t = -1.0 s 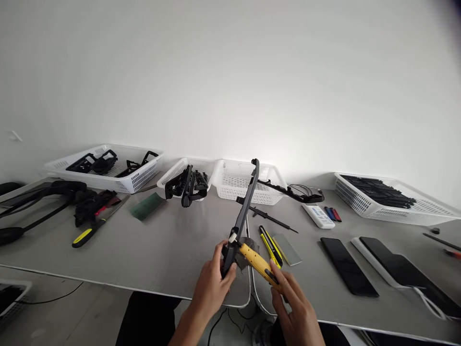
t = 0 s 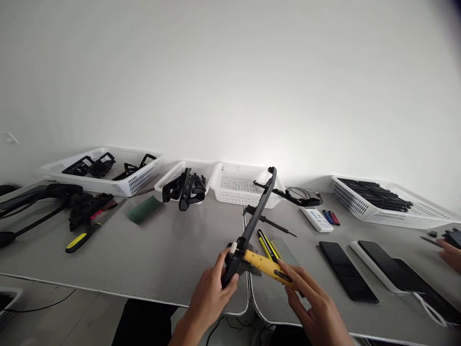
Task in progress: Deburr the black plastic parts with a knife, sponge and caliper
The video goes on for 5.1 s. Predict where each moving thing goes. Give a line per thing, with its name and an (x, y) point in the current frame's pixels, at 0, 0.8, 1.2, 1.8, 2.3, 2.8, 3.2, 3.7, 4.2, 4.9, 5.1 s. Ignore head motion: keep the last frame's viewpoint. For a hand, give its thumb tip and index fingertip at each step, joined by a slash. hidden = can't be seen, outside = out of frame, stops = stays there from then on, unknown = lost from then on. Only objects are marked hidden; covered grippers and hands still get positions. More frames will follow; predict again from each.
long black plastic part: (251, 225) (252, 225) (254, 228) (254, 227) (254, 227) (249, 225) (243, 224) (241, 224) (241, 226) (235, 227) (236, 228)
yellow rotary tool: (267, 266) (268, 268) (263, 267) (260, 266) (261, 262) (263, 267) (266, 270) (269, 270) (276, 250) (265, 274) (259, 308)
left hand: (237, 273)/(234, 251) (236, 272)/(236, 255) (236, 273)/(236, 253) (237, 273)/(235, 252) (239, 272)/(237, 252) (239, 271)/(235, 251) (238, 268)/(232, 249) (237, 268)/(231, 249) (238, 273)/(230, 249) (228, 265)/(227, 247) (218, 262)/(226, 247)
right hand: (288, 284)/(276, 260) (289, 290)/(277, 265) (286, 288)/(274, 262) (279, 287)/(269, 261) (278, 283)/(270, 259) (281, 285)/(274, 261) (283, 287)/(275, 265) (286, 288)/(278, 265) (287, 268)/(283, 246) (284, 293)/(273, 270) (283, 319)/(267, 295)

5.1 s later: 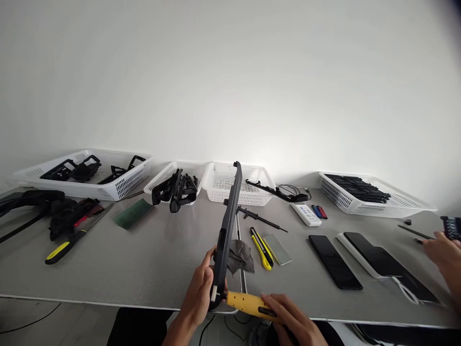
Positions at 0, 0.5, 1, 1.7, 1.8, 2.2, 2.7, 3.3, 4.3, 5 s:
long black plastic part: (228, 228) (231, 226) (235, 228) (236, 224) (231, 224) (223, 224) (222, 226) (231, 220) (246, 220) (240, 247)
yellow rotary tool: (251, 306) (259, 273) (272, 256) (290, 249) (291, 256) (266, 261) (258, 248) stops
gray sanding cloth: (241, 257) (241, 257) (241, 257) (241, 257) (241, 257) (241, 257) (235, 253) (226, 230) (239, 239) (268, 216)
left hand: (210, 263)/(218, 247) (221, 269)/(224, 249) (227, 273)/(226, 250) (227, 277)/(224, 252) (226, 275)/(223, 251) (221, 267)/(220, 249) (219, 265)/(220, 249) (225, 270)/(224, 249) (237, 272)/(232, 251) (230, 277)/(236, 264)
right hand: (275, 314)/(259, 291) (277, 294)/(266, 268) (285, 276)/(276, 252) (297, 267)/(292, 252) (298, 271)/(289, 262) (267, 263)/(270, 260) (240, 263)/(232, 250) (228, 241)/(225, 245) (239, 243)/(242, 239) (254, 215)/(253, 204)

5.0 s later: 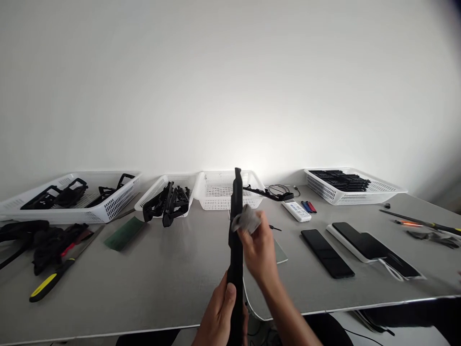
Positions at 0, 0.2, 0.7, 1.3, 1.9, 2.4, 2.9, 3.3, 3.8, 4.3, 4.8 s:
long black plastic part: (236, 254) (226, 247) (195, 231) (209, 232) (219, 229) (203, 232) (208, 236) (184, 266) (190, 265) (189, 264) (197, 268)
gray sanding cloth: (245, 220) (230, 271) (229, 265) (224, 263) stops
black caliper: (251, 221) (251, 221) (251, 221) (251, 221) (251, 221) (249, 220) (248, 218) (238, 227) (235, 250) (235, 249) (229, 250)
left hand: (229, 286)/(234, 272) (212, 274)/(225, 267) (214, 250)/(205, 236) (222, 271)/(217, 259) (227, 275)/(222, 261) (214, 263)/(222, 272) (216, 264)/(219, 254) (216, 263)/(211, 261) (223, 263)/(222, 259) (221, 262)/(222, 255) (225, 263)/(226, 256)
right hand: (242, 220)/(242, 210) (232, 273)/(222, 258) (239, 274)/(232, 260) (236, 282)/(233, 278) (237, 279)/(232, 279) (258, 223)/(257, 217) (258, 222)/(256, 221) (248, 233)/(249, 232) (243, 254)/(256, 257) (244, 253)/(258, 258) (233, 254)/(251, 257)

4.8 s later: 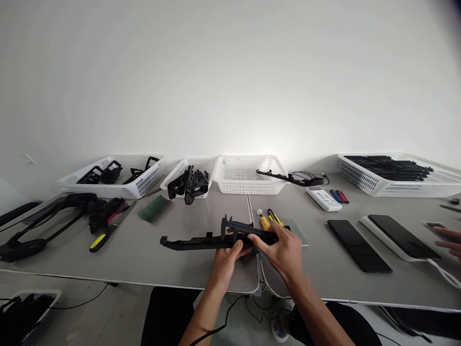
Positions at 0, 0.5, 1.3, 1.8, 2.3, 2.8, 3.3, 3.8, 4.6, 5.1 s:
long black plastic part: (215, 242) (234, 244) (234, 243) (226, 244) (250, 207) (272, 174) stops
black caliper: (246, 229) (238, 226) (239, 227) (251, 217) (249, 218) (249, 218) (249, 218) (249, 218) (249, 218) (242, 207)
long black plastic part: hidden hidden hidden hidden hidden hidden hidden (182, 176) (232, 188) (226, 196)
left hand: (242, 240)/(243, 235) (252, 248)/(250, 237) (252, 248)/(248, 237) (222, 238)/(230, 234) (223, 244)/(234, 243) (248, 242)/(252, 252) (246, 241)/(249, 250) (200, 173)/(202, 173) (241, 216)/(242, 220) (221, 208)/(230, 217)
right hand: (250, 233)/(269, 238) (243, 229)/(259, 235) (242, 231)/(265, 237) (253, 229)/(255, 224) unknown

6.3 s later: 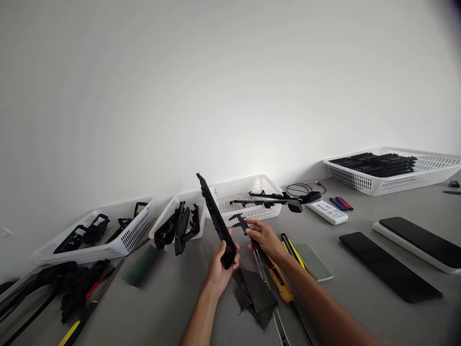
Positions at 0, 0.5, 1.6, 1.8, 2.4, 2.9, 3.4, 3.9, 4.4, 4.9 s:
black caliper: (249, 231) (247, 232) (250, 232) (249, 232) (250, 227) (250, 227) (250, 227) (249, 228) (255, 222) (249, 226)
long black plastic part: (217, 220) (225, 213) (234, 215) (233, 215) (237, 236) (237, 236) (237, 236) (236, 236) (231, 285) (230, 286)
left hand: (227, 240)/(231, 231) (235, 243)/(236, 238) (239, 248)/(241, 245) (239, 247)/(241, 243) (243, 252)/(243, 239) (245, 248)/(241, 246) (245, 249)/(242, 247) (245, 250)/(241, 244) (229, 238)/(234, 242) (237, 241)/(239, 243)
right hand: (245, 228)/(244, 222) (246, 233)/(253, 238) (250, 230)/(244, 230) (251, 231)/(242, 229) (253, 225)/(248, 224) (253, 226)/(245, 224) (253, 226)/(244, 223) (252, 227)/(244, 226) (255, 222)/(249, 219) (253, 227)/(244, 224)

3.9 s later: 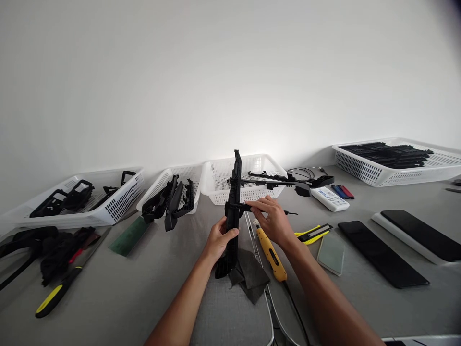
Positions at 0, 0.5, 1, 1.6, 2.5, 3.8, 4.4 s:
black caliper: (250, 208) (259, 202) (250, 206) (248, 208) (242, 249) stops
long black plastic part: (233, 214) (224, 264) (222, 263) (222, 265) (218, 263) (219, 263) (223, 261)
yellow and black utility knife: (313, 234) (313, 234) (313, 234) (313, 234) (313, 234) (256, 197) (258, 213)
left hand: (241, 229)/(237, 223) (226, 216)/(230, 221) (234, 220)/(235, 222) (234, 220)/(234, 224) (213, 213)/(225, 219) (215, 208)/(230, 226) (221, 210)/(236, 231)
right hand: (251, 207)/(242, 205) (256, 202)/(249, 198) (252, 207)/(243, 204) (250, 207)/(239, 203) (245, 217)/(242, 208) (269, 197)/(265, 195) (256, 213)/(272, 225)

